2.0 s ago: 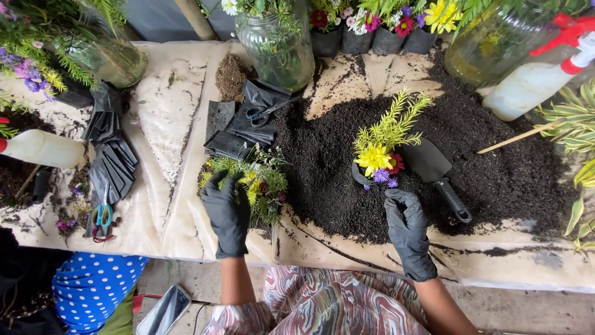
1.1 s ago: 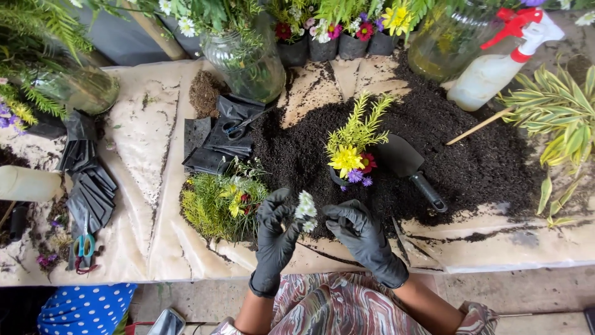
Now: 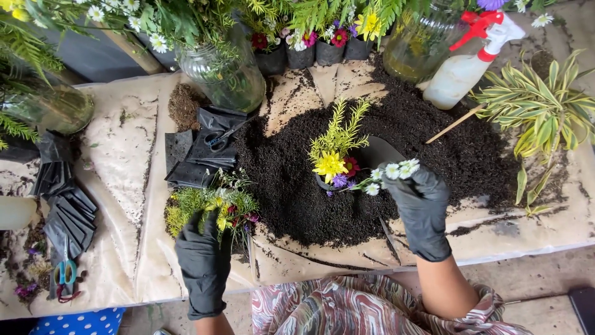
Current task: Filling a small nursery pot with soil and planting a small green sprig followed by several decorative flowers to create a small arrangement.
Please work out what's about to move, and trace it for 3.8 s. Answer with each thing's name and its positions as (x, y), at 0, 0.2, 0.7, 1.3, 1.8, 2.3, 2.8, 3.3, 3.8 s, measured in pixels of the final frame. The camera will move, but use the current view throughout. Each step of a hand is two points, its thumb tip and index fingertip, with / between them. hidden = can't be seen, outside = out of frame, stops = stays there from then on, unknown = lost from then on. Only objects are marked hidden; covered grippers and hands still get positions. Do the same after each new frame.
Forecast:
sprig of small white flowers: (389, 175) (359, 179) (379, 138) (346, 141) (343, 145) (340, 148) (343, 149) (343, 149) (338, 127)
left hand: (228, 227)/(219, 207) (263, 214)/(252, 194) (337, 202)/(307, 164) (345, 194)/(318, 165) (345, 192)/(318, 162) (345, 194)/(317, 164) (346, 192)/(316, 160) (335, 180)/(314, 158) (345, 184)/(322, 138)
right hand: (411, 178)/(419, 182) (389, 174)/(391, 183) (388, 139)/(391, 130) (347, 141)/(349, 141) (343, 150)/(346, 139) (343, 153)/(343, 148) (370, 170)/(373, 159) (323, 190)/(352, 153) (318, 179)/(335, 141)

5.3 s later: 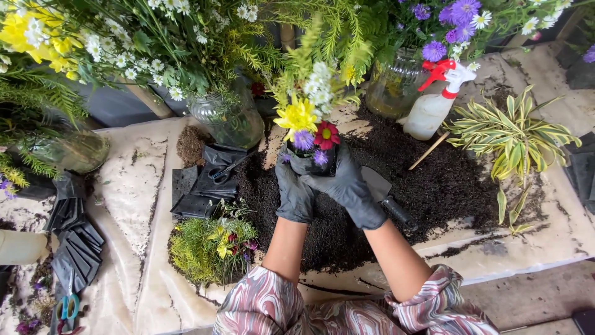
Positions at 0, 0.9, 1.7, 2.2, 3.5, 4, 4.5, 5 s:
sprig of small white flowers: (319, 87) (330, 95) (312, 97) (296, 89) (325, 78) (336, 79) (302, 91) (316, 78)
left hand: (286, 153)/(279, 131) (281, 143)/(292, 124) (286, 148)/(307, 130) (288, 152)/(306, 133) (288, 151)/(304, 133) (290, 154)/(303, 133) (288, 159)/(300, 139) (287, 158)/(298, 137)
right hand: (301, 175)/(317, 135) (303, 172)/(314, 136) (299, 167)/(345, 116) (303, 169)/(348, 113) (308, 174)/(350, 126) (296, 173)/(356, 116) (297, 177)/(353, 116) (284, 177)/(333, 125)

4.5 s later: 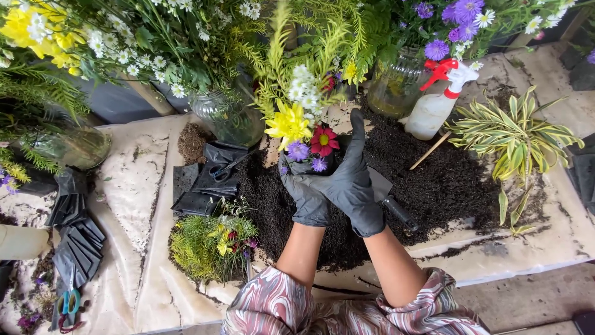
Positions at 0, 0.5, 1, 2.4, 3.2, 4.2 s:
small black nursery pot with flower arrangement: (310, 156) (312, 156) (319, 169) (317, 159) (320, 150) (316, 151)
sprig of small white flowers: (304, 89) (318, 76) (325, 108) (316, 81) (346, 97) (349, 88)
left hand: (289, 157)/(301, 138) (288, 156)/(300, 136) (290, 159)/(302, 138) (285, 154)/(299, 130) (291, 144)/(309, 123) (282, 147)/(300, 127)
right hand: (298, 175)/(355, 114) (285, 175)/(335, 123) (293, 167)/(341, 142) (308, 185)/(345, 147) (302, 165)/(351, 123) (322, 171)/(341, 113)

